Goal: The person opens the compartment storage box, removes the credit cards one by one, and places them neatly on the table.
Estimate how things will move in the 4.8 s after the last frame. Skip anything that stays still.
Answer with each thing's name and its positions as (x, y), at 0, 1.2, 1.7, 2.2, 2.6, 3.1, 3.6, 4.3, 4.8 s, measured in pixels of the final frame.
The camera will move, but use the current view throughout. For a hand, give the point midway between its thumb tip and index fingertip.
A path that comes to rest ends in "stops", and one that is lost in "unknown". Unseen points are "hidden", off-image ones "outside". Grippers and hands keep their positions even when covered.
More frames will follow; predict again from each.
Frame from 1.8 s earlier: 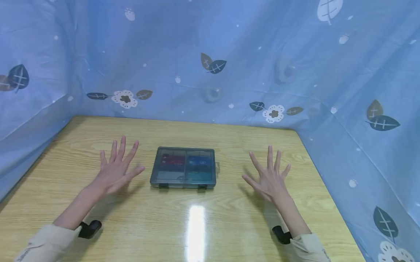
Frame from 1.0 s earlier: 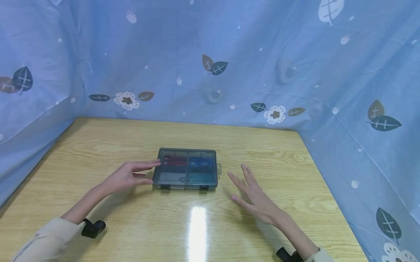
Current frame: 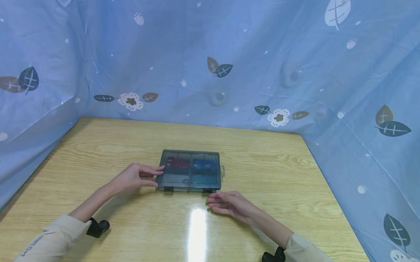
right hand: (214, 197) (201, 205) (174, 195) (168, 189) (167, 198) (191, 195) (215, 190) (215, 187) (217, 183)

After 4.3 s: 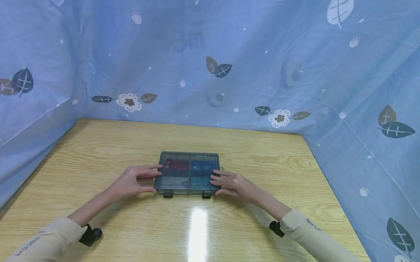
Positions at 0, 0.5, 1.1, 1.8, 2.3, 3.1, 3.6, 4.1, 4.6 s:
translucent gray compartment storage box: (188, 172) (189, 173) (189, 170) (190, 161) stops
right hand: (214, 190) (216, 186) (218, 156) (219, 134) (215, 138) (212, 141) stops

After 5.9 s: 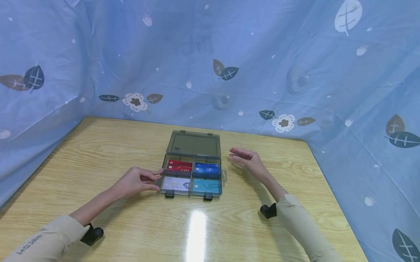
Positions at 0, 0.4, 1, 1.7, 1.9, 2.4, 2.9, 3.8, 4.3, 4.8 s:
right hand: (234, 154) (233, 168) (234, 185) (222, 189) (219, 189) (216, 189) (217, 195) (214, 193) unknown

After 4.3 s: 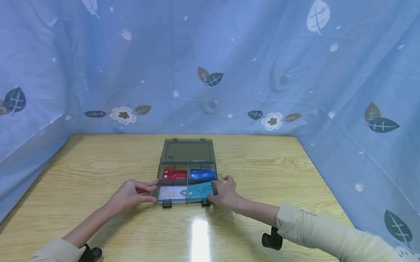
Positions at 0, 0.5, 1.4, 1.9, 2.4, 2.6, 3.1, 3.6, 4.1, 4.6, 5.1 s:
teal VIP card: (200, 190) (200, 189) (205, 188) (219, 184) (234, 182) (240, 181) (244, 175) (242, 164) (240, 159) (238, 155) (237, 156)

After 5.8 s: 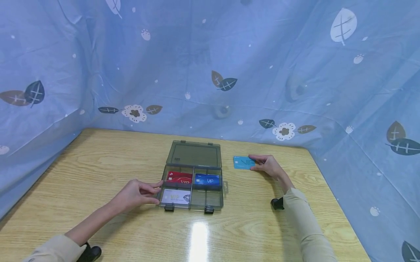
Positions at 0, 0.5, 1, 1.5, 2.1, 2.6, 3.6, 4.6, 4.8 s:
right hand: (251, 163) (250, 163) (250, 163) (253, 161) (256, 160) (249, 170) (233, 186) (220, 182) (218, 182)

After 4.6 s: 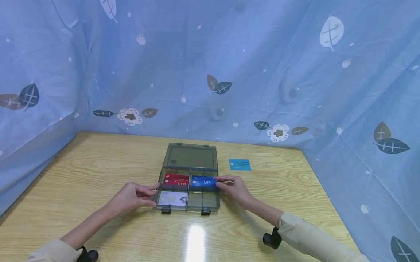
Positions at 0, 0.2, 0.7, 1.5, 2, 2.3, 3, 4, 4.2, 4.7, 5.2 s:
dark blue VIP card: (204, 182) (204, 182) (204, 182) (203, 182) (203, 181) (203, 180) (202, 179) (214, 177) (218, 178) (231, 180) (245, 183)
right hand: (216, 183) (215, 183) (211, 184) (214, 188) (213, 186) (210, 181) (207, 178) (223, 176) (228, 177) (241, 180) (254, 183)

